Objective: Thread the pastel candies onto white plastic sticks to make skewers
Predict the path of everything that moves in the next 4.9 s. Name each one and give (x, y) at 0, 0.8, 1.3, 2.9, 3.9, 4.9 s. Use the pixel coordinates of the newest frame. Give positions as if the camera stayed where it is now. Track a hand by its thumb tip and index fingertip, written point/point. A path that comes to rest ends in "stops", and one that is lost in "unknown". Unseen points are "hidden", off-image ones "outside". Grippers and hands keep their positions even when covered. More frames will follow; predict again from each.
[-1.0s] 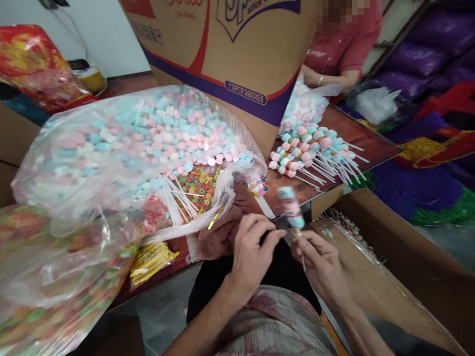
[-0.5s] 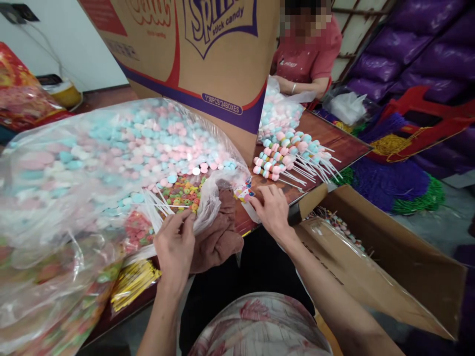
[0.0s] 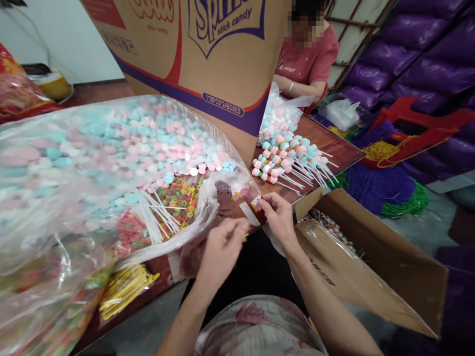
clear printed candy wrapper: (254, 202) (234, 214) (230, 211) (200, 217) (195, 218) (190, 221)
pink and blue candy skewer: hidden hidden hidden (246, 222) (239, 224) (234, 231)
left hand: (245, 219)/(249, 222) (244, 209)/(241, 209) (221, 208)/(214, 211) (184, 208)/(192, 211) (180, 210)/(188, 213) (179, 213)/(183, 216)
right hand: (260, 199)/(259, 205) (250, 212)/(253, 223) (257, 193)/(259, 203) (270, 224)/(263, 230) (264, 231)/(255, 232) (256, 239)/(251, 243)

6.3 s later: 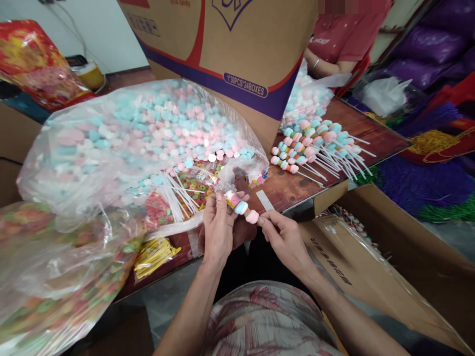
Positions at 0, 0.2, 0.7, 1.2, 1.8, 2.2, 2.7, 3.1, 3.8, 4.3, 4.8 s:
pink and blue candy skewer: (243, 209) (241, 208) (239, 206) (240, 207) (236, 210) (236, 206) (240, 209) (240, 206) (233, 205) (234, 206) (238, 201)
left hand: (226, 192)/(230, 194) (234, 193)/(241, 196) (218, 183)/(229, 187) (227, 188)/(233, 194) (230, 192)/(235, 196) (234, 189)/(236, 195) (234, 193)/(241, 195) (246, 194)/(252, 199) (217, 176)/(228, 183) (234, 184)/(239, 193) (219, 183)/(231, 186)
right hand: (257, 218)/(260, 231) (251, 216)/(255, 227) (253, 213)/(258, 226) (256, 215)/(256, 224) (246, 221)/(252, 231) (251, 223)/(245, 223) (249, 224)/(251, 231) (251, 219)/(245, 223) (246, 217)/(246, 225) (247, 221)/(242, 227) (250, 214)/(247, 220)

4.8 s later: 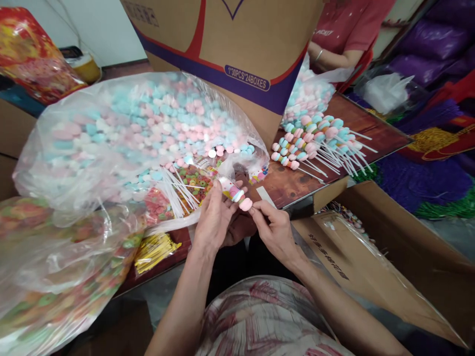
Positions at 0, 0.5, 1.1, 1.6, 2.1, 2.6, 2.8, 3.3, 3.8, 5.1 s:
clear printed candy wrapper: (226, 185) (223, 190) (221, 188) (223, 185) (224, 186) (226, 179) (230, 174) (227, 176) (225, 179) (219, 183)
pink and blue candy skewer: (239, 197) (233, 202) (233, 202) (236, 197) (236, 195) (235, 194) (239, 187) (236, 190) (235, 190) (228, 194)
left hand: (220, 178)/(232, 182) (221, 182)/(223, 186) (227, 181)/(231, 185) (233, 182)/(240, 188) (241, 187)/(243, 191) (240, 186)/(245, 191) (237, 186)/(246, 191) (232, 184)/(229, 189) (232, 189)/(229, 198) (225, 176)/(230, 181)
right hand: (251, 210)/(248, 215) (248, 215)/(235, 195) (245, 212)/(234, 197) (253, 214)/(239, 196) (249, 209)/(233, 195) (249, 216)/(245, 223) (252, 210)/(248, 213) (252, 214)/(246, 216) (251, 212)/(246, 217) (244, 214)/(241, 221)

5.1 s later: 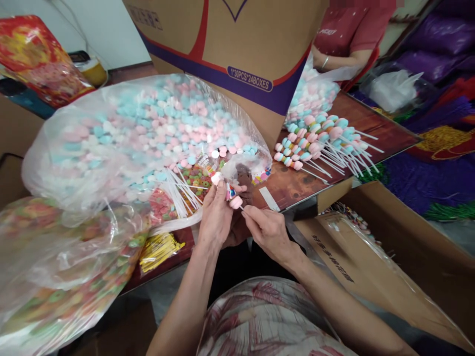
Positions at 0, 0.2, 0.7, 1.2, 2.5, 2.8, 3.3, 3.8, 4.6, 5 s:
clear printed candy wrapper: (221, 184) (223, 182) (219, 190) (220, 194) (220, 187) (225, 183) (226, 179) (226, 179) (222, 183) (216, 186)
left hand: (227, 176)/(233, 182) (231, 179)/(236, 188) (208, 176)/(222, 183) (210, 180)/(228, 187) (216, 181)/(228, 185) (228, 184)/(239, 192) (234, 191)/(232, 193) (231, 192)/(229, 197) (231, 199)/(229, 202) (208, 174)/(218, 178)
right hand: (246, 214)/(243, 221) (244, 211)/(240, 216) (249, 213)/(251, 219) (251, 211)/(256, 222) (248, 215)/(243, 220) (247, 213)/(241, 212) (250, 211)/(242, 208) (248, 212)/(242, 213) (247, 212)/(240, 207) (241, 218)/(234, 212)

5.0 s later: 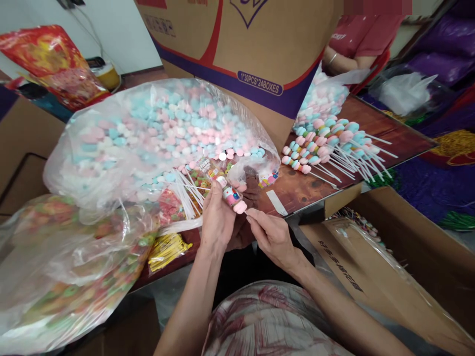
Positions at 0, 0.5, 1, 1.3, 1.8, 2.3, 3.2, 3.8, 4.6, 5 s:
clear printed candy wrapper: (225, 188) (227, 185) (227, 185) (228, 186) (227, 186) (228, 186) (227, 188) (230, 185) (226, 187) (217, 196)
left hand: (218, 176)/(228, 180) (231, 182)/(240, 188) (227, 181)/(239, 187) (232, 185)/(243, 192) (234, 183)/(243, 191) (241, 189)/(246, 193) (230, 185)/(242, 193) (236, 194)/(234, 199) (218, 190)/(225, 193) (202, 174)/(207, 174)
right hand: (250, 220)/(243, 214) (248, 210)/(245, 217) (249, 216)/(243, 198) (248, 219)/(235, 203) (249, 212)/(246, 196) (249, 210)/(236, 198) (252, 213)/(236, 202) (255, 213)/(242, 198) (253, 217)/(243, 204) (247, 221)/(245, 226)

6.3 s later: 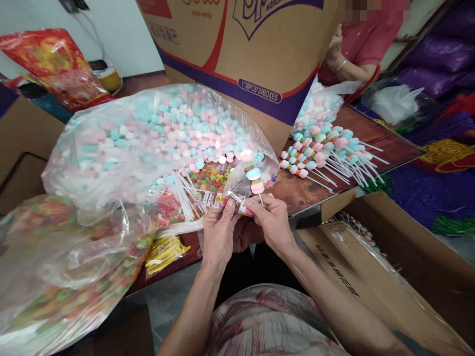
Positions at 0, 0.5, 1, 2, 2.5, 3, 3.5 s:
clear printed candy wrapper: (232, 202) (238, 208) (234, 205) (231, 204) (234, 206) (232, 209) (231, 216)
pink and blue candy skewer: (255, 176) (257, 179) (263, 178) (259, 181) (266, 178) (266, 178) (267, 187)
left hand: (239, 199)/(237, 197) (236, 204)/(235, 205) (230, 200)/(233, 200) (218, 198)/(225, 198) (221, 198)/(227, 199) (218, 198)/(226, 201) (216, 206)/(219, 209)
right hand: (245, 200)/(248, 209) (250, 194)/(254, 213) (247, 203)/(248, 208) (254, 205)/(253, 213) (255, 202)/(253, 207) (254, 206)/(252, 209) (252, 215)/(255, 221)

